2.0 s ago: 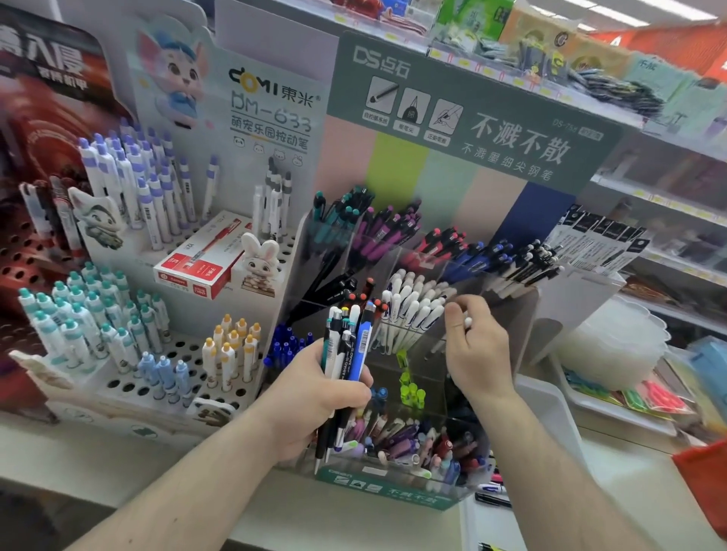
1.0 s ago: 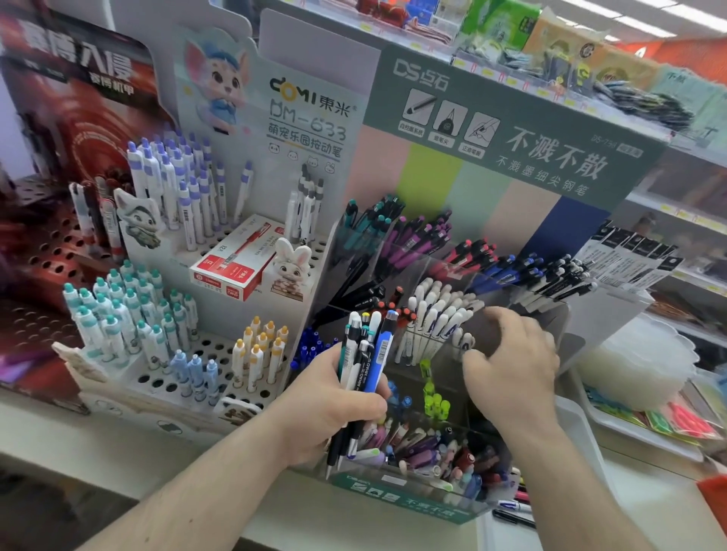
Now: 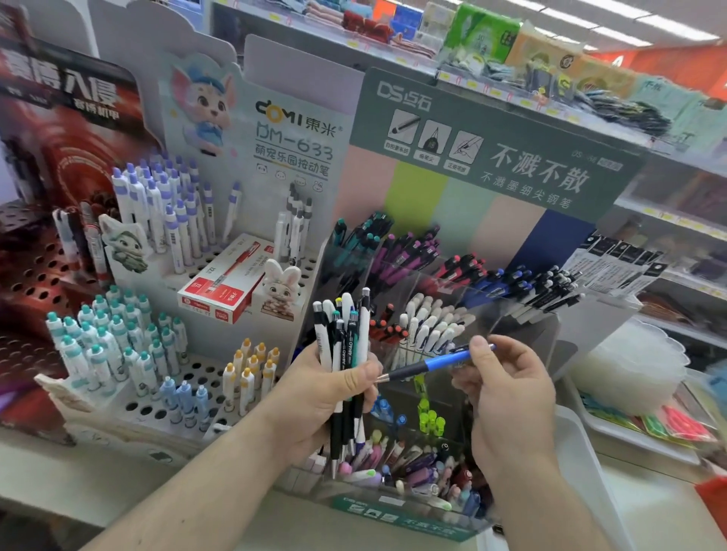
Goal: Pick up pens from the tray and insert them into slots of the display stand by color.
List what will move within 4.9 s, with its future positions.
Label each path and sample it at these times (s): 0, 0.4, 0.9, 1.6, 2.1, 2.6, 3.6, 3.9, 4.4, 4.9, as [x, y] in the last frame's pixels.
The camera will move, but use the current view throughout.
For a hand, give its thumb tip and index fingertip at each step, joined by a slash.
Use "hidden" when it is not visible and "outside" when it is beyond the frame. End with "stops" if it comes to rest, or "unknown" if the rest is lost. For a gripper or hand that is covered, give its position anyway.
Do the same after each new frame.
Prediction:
bunch of pens with teal barrels: [344, 373] [387, 347] [425, 329] [447, 343] [440, 350] [408, 366] [443, 361] [495, 355] [518, 350] [544, 344]
blue pen with black grip: [437, 362] [449, 349] [564, 243] hidden hidden hidden hidden hidden hidden hidden
pair of white pens with black grips: hidden hidden hidden hidden hidden [499, 355] [552, 314] [546, 323] [560, 334] [590, 333]
left hand: [382, 369]/[378, 370] [430, 332]/[412, 320] [457, 314]/[449, 309] [484, 357]/[476, 357] [476, 363]/[467, 357] [447, 342]/[433, 345] [473, 328]/[471, 348] [548, 342]/[513, 337] [555, 349]/[546, 335] [586, 351]/[577, 337]
right hand: [473, 338]/[478, 337] [486, 346]/[484, 346] [615, 231]/[637, 231] [505, 262]/[506, 261] [509, 241]/[497, 233] [480, 277]/[473, 272] [582, 276]/[592, 279] [581, 293]/[579, 297] [603, 319]/[603, 317] [629, 315]/[640, 311]

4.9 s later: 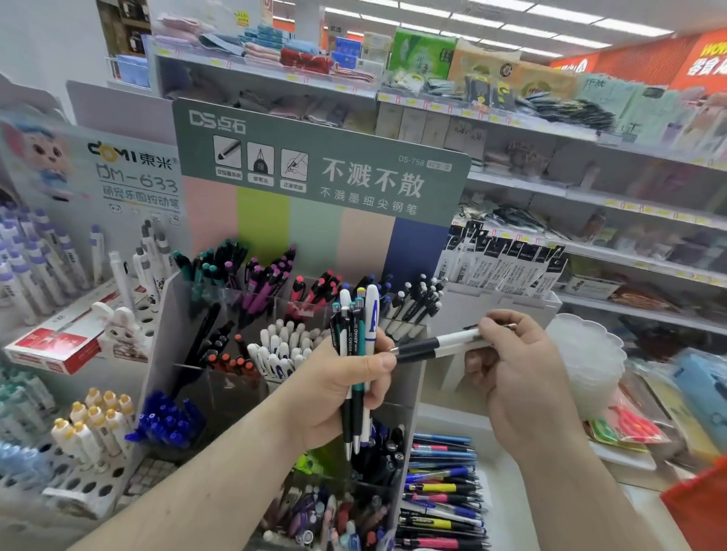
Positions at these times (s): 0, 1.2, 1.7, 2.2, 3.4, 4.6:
bunch of pens with teal barrels: [354, 366] [391, 314] [378, 325] [367, 333] [372, 386] [390, 321]
pair of white pens with black grips: [443, 344] [434, 287] [423, 291] hidden hidden hidden
white pen with black grip: hidden hidden hidden hidden [471, 331] [442, 282]
left hand: [398, 369]/[394, 354] [422, 342]/[410, 317] [414, 349]/[412, 320] [393, 350]/[390, 331] [421, 360]/[401, 369] [402, 343]/[412, 322]
right hand: [483, 320]/[485, 315] [433, 279]/[431, 277] [418, 299]/[432, 260] [412, 314]/[435, 256] [509, 298]/[527, 289] [453, 256]/[467, 241]

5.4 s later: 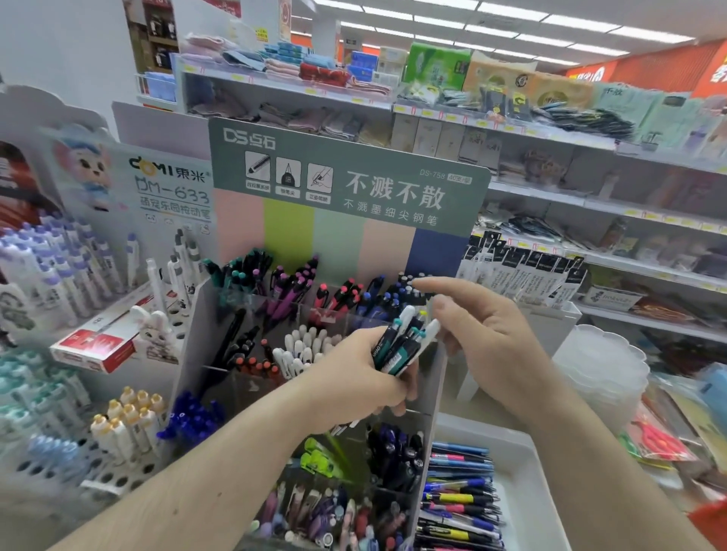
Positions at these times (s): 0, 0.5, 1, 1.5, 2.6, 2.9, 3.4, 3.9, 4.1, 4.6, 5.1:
bunch of pens with teal barrels: [390, 358] [332, 409] [287, 412] [243, 401] [251, 395] [256, 393] [273, 396] [304, 414] [306, 404] [311, 403] [310, 412]
pair of white pens with blue clips: hidden [349, 414] [347, 363] [310, 356] [342, 388] [337, 386] hidden hidden hidden hidden hidden
yellow and black pen: hidden hidden hidden hidden [274, 349] [282, 346] [305, 373] [402, 365] [466, 353] [409, 400] [392, 406]
left hand: [396, 390]/[411, 377] [347, 444]/[356, 429] [317, 433]/[310, 436] [270, 418]/[268, 418] [286, 372]/[295, 366] [292, 373]/[303, 368] [318, 379]/[319, 406] [342, 389]/[364, 386] [340, 380]/[358, 382] [347, 384]/[363, 388] [363, 391]/[350, 413]
right hand: [433, 300]/[411, 288] [364, 343]/[357, 359] [379, 304]/[368, 327] [338, 318]/[332, 322] [351, 375]/[351, 369] [327, 411]/[357, 344] [331, 350]/[330, 314] [430, 342]/[433, 325] [500, 345]/[510, 331] [421, 399]/[423, 388] [402, 381]/[402, 369]

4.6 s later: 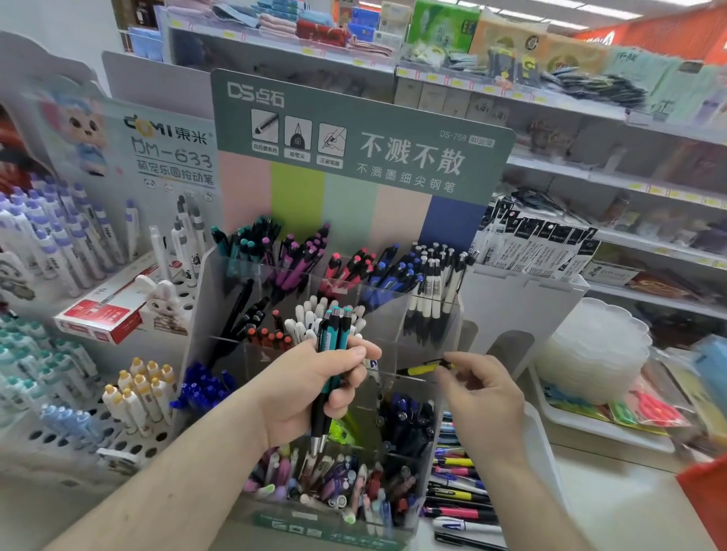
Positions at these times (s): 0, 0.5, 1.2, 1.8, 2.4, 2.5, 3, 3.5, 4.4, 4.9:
bunch of pens with teal barrels: [327, 373] [328, 381] [304, 339] [275, 314] [322, 236] [328, 220] [303, 187] [249, 226] [249, 240] hidden
left hand: [362, 353]/[379, 357] [382, 360]/[368, 382] [323, 368]/[328, 357] [300, 353]/[299, 256] [239, 253]/[273, 219] [241, 252]/[282, 227] [241, 244]/[242, 244] [249, 249]/[255, 228] [259, 263]/[252, 211] [294, 315]/[291, 264]
right hand: [434, 369]/[437, 358] [418, 351]/[420, 339] [321, 287]/[330, 313] [274, 274]/[268, 284] [360, 181]/[353, 196] [369, 164]/[362, 181] [332, 134]/[337, 150] [255, 168]/[274, 185] [255, 164]/[269, 208] [323, 271]/[316, 308]

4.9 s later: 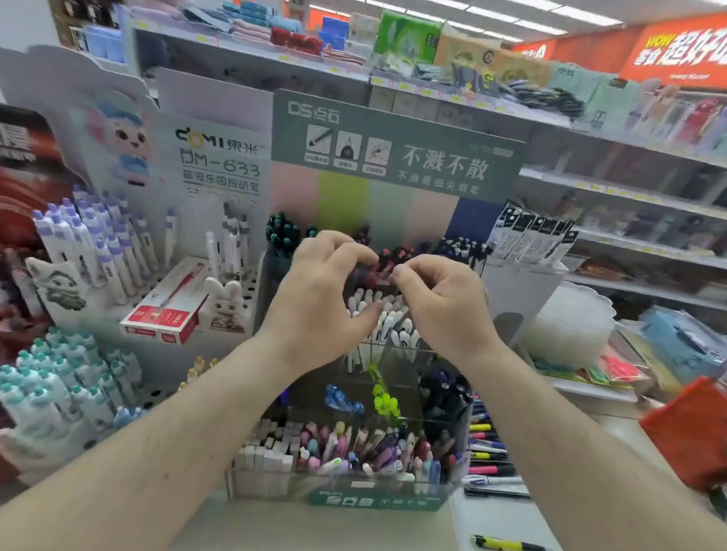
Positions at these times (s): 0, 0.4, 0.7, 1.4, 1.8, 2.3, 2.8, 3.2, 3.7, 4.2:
bunch of yellow, pink and white pens: [488, 468] [488, 468] [488, 468] [469, 485] [471, 522] [491, 522] [519, 462] [463, 428] [354, 387] [306, 384]
left hand: [375, 303]/[368, 261] [505, 416]/[506, 385] [542, 458]/[542, 427] [519, 516]/[533, 501] [513, 515]/[523, 499] [511, 517]/[518, 502] [570, 493]/[559, 506] [453, 453]/[482, 447] [336, 483]/[369, 433] [290, 458]/[328, 401]
right hand: [398, 265]/[397, 296] [510, 368]/[514, 398] [539, 421]/[549, 449] outside/[477, 444] outside/[487, 501] [507, 540]/[496, 509] [521, 464]/[528, 454] [462, 445]/[480, 430] [320, 398]/[342, 385] [257, 388]/[277, 372]

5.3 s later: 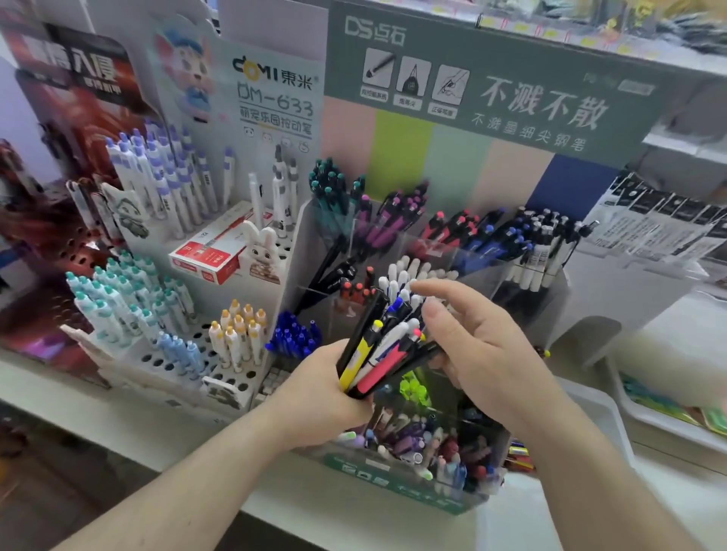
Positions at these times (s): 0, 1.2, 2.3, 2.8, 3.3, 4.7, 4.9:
bunch of yellow, pink and white pens: [375, 358] [281, 330] [240, 278] [221, 265] [227, 275] [279, 299] [282, 302]
slim black pens: [411, 361] [325, 319] [358, 290] [363, 245] [313, 250] hidden hidden
left hand: [369, 396]/[366, 384] [305, 348]/[302, 361] [272, 290]/[276, 302] [253, 280]/[252, 284] [260, 298]/[251, 298] [300, 336]/[300, 335] [305, 344]/[299, 347]
right hand: [428, 305]/[400, 290] [343, 259]/[347, 285] [403, 248]/[399, 259] [396, 219]/[405, 212] [302, 235]/[311, 236] [294, 257]/[290, 209] [289, 264]/[294, 241]

